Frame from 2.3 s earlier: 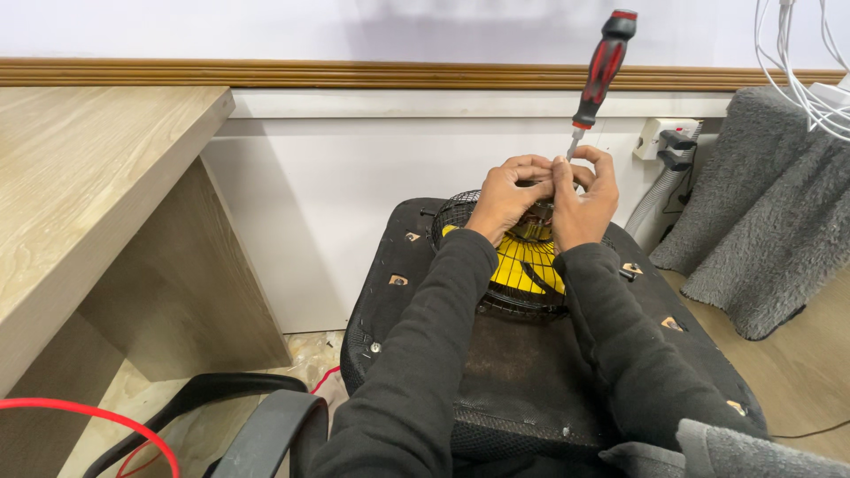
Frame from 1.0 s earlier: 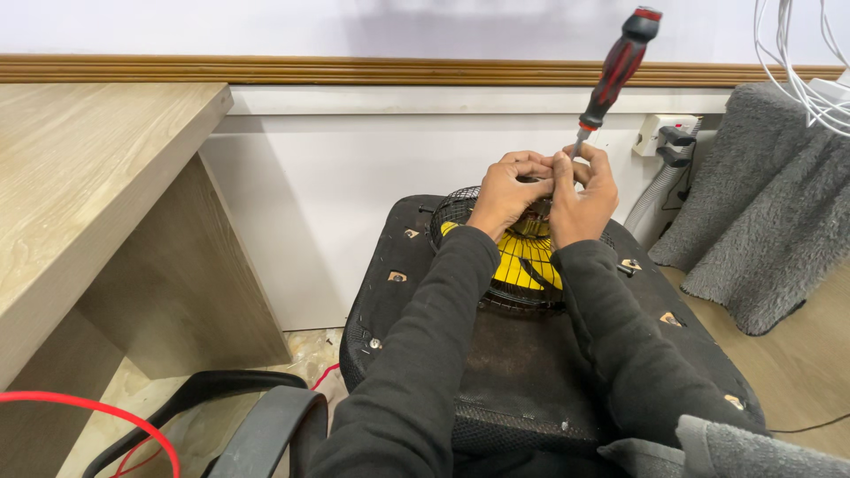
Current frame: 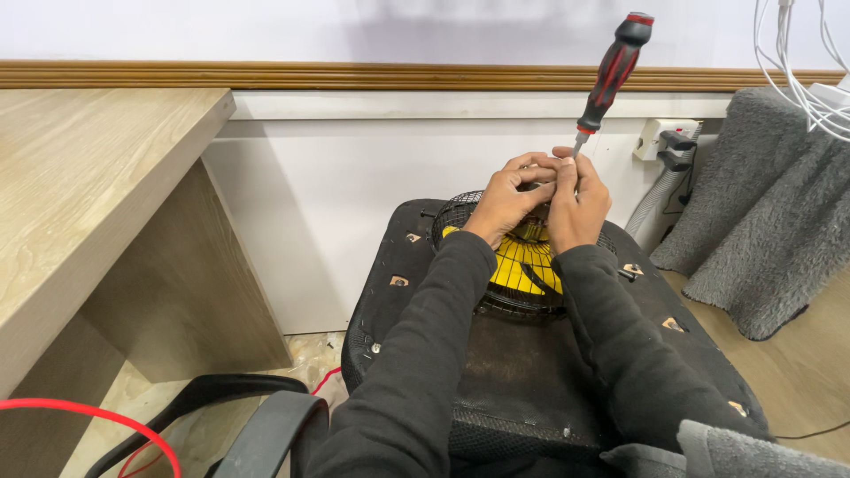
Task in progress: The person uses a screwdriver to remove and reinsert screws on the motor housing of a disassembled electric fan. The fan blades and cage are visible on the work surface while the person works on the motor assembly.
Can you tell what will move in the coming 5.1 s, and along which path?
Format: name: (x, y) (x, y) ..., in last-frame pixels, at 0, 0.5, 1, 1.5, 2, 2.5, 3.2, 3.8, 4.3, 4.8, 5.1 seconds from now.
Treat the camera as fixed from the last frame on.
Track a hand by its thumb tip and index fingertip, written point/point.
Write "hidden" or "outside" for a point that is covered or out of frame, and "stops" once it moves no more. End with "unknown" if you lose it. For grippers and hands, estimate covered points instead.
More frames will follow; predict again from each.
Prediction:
red and black screwdriver: (596, 106) (590, 105) (589, 106) (569, 101) (597, 108) (596, 106) (593, 107) (586, 108) (597, 110) stops

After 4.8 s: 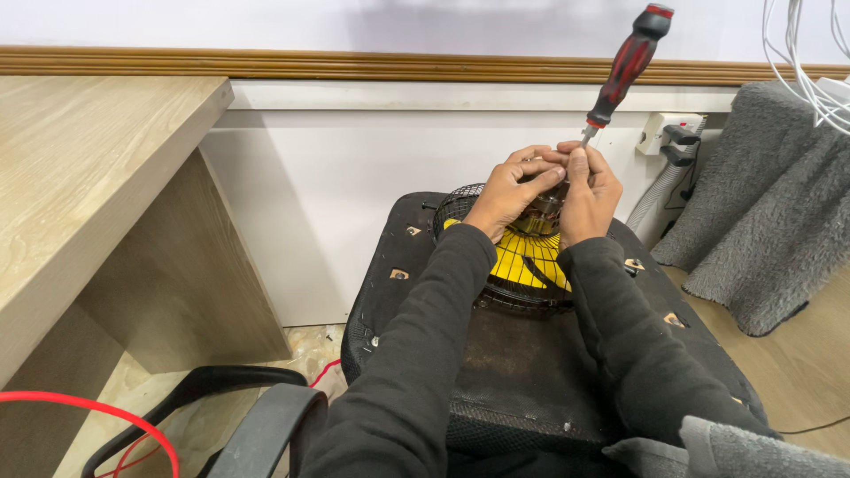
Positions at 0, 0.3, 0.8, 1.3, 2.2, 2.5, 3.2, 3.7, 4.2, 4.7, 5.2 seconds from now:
red and black screwdriver: (608, 101) (611, 101) (676, 145) (670, 154) (680, 163) (690, 166) (671, 178) (661, 191) (629, 200) (635, 209) (673, 180)
left hand: (561, 176)/(563, 174) (561, 180)/(562, 175) (553, 172)/(561, 169) (546, 167)/(555, 171) (564, 195)/(566, 174) (557, 179)/(555, 167) (450, 149)/(453, 153) (414, 193)/(421, 186) (434, 198)/(440, 208) (423, 211)/(425, 226) (420, 165)/(418, 172)
right hand: (580, 148)/(561, 147) (582, 152)/(569, 140) (626, 159)/(603, 176) (615, 161)/(592, 178) (626, 162)/(602, 174) (639, 165)/(611, 175) (642, 195)/(623, 204) (641, 218)/(631, 230) (622, 228)/(628, 230) (624, 237)/(622, 237) (651, 202)/(640, 205)

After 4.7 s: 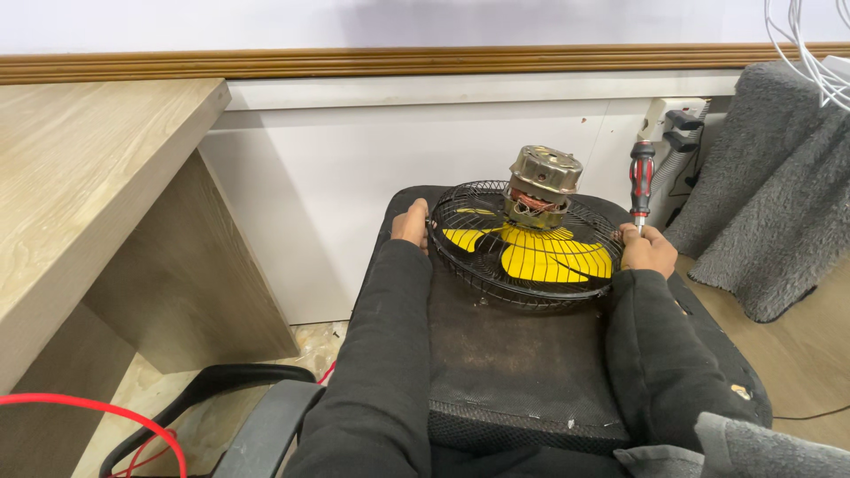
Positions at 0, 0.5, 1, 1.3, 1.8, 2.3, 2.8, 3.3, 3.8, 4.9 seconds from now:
red and black screwdriver: (640, 198) (678, 168) (689, 152) (677, 139) (515, 164) (508, 165) (528, 157) (481, 163) (475, 171) (473, 171)
left hand: (424, 207)/(426, 222) (419, 161)/(417, 167) (479, 143)/(485, 139) (521, 133)/(532, 110) (546, 164)/(558, 127) (533, 169)/(554, 121) (559, 168)/(587, 110) (501, 135)/(510, 133) (495, 151)/(498, 149) (492, 150)/(494, 150)
right hand: (629, 227)/(627, 227) (655, 191)/(644, 194) (651, 168)/(636, 176) (638, 168)/(628, 178) (562, 178)/(551, 175) (534, 171)/(535, 148) (577, 156)/(577, 145) (583, 161)/(595, 162) (573, 169)/(580, 166) (564, 179)/(569, 178)

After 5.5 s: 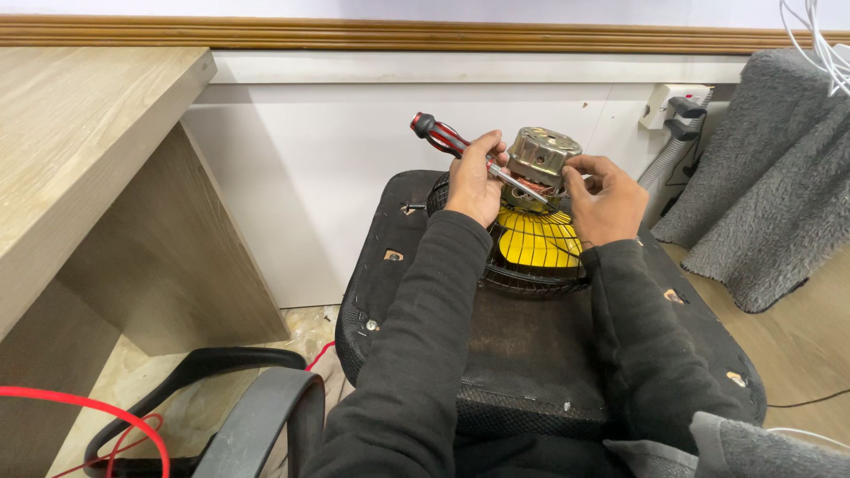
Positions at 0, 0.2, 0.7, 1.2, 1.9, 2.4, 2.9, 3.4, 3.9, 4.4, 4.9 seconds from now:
red and black screwdriver: (474, 155) (475, 156) (475, 156) (475, 157) (529, 103) (692, 98) (669, 88) (665, 84) (644, 74) (626, 71) (619, 69)
left hand: (496, 135)/(495, 137) (495, 135)/(495, 138) (497, 136)/(496, 138) (495, 136)/(496, 137) (555, 127)/(583, 102) (584, 143)/(582, 138) (572, 142)/(578, 145) (573, 143)/(575, 148) (574, 154)/(576, 149) (581, 157)/(576, 151) (584, 156)/(577, 147)
right hand: (570, 172)/(570, 164) (568, 170)/(571, 166) (569, 169)/(575, 157) (586, 163)/(588, 156) (539, 159)/(547, 150) (639, 129)/(626, 140) (618, 123)/(606, 129) (617, 121)/(604, 127) (592, 124)/(592, 122) (589, 129)/(592, 115) (592, 125)/(590, 125)

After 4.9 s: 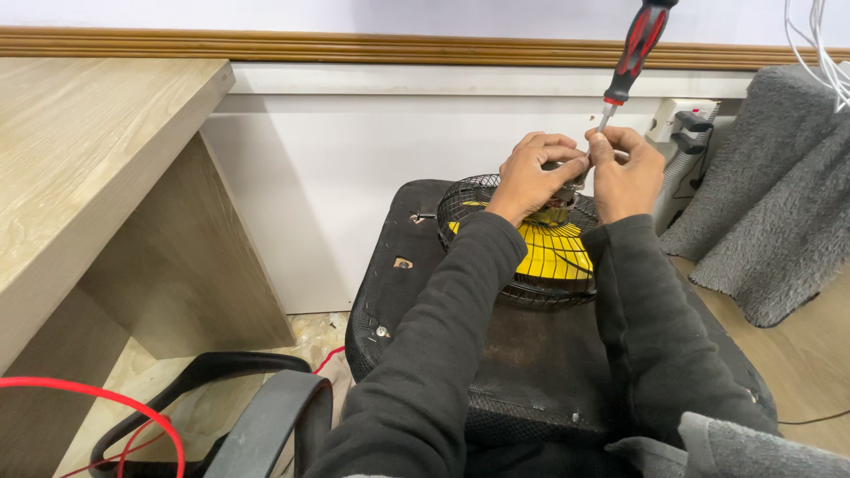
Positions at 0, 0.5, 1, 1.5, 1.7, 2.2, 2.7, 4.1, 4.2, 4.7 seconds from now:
red and black screwdriver: (622, 82) (640, 85) (637, 86) (619, 81) (622, 82) (628, 83) (635, 88) (638, 87) (643, 88) (650, 84)
right hand: (595, 136)/(594, 136) (603, 140)/(594, 141) (604, 136)/(611, 130) (586, 134)/(590, 135) (595, 136)/(602, 134) (601, 133)/(595, 128) (598, 130)/(611, 136) (600, 132)/(600, 132) (601, 131)/(606, 135) (604, 129)/(607, 131)

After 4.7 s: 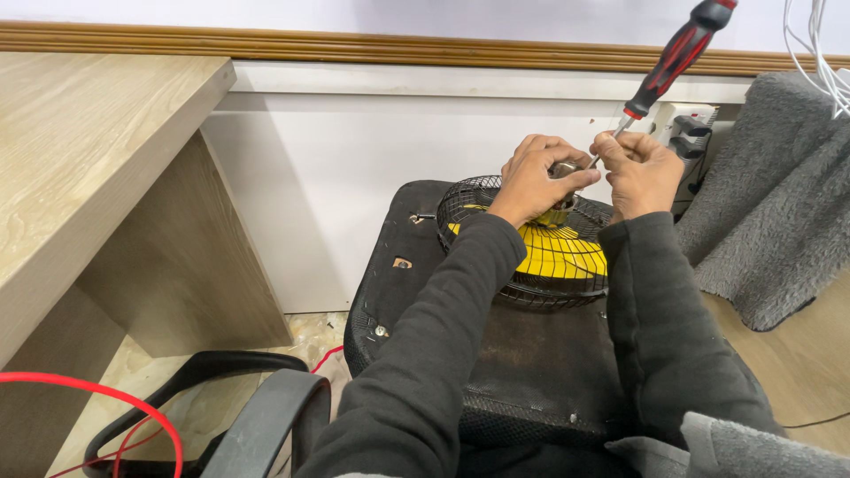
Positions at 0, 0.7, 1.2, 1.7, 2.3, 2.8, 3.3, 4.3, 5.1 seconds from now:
right hand: (602, 136)/(605, 138) (602, 137)/(593, 135) (594, 133)/(604, 140) (596, 136)/(604, 141) (604, 137)/(612, 145) (624, 124)/(621, 117) (619, 113)/(642, 108) (629, 114)/(651, 120) (624, 116)/(627, 115)

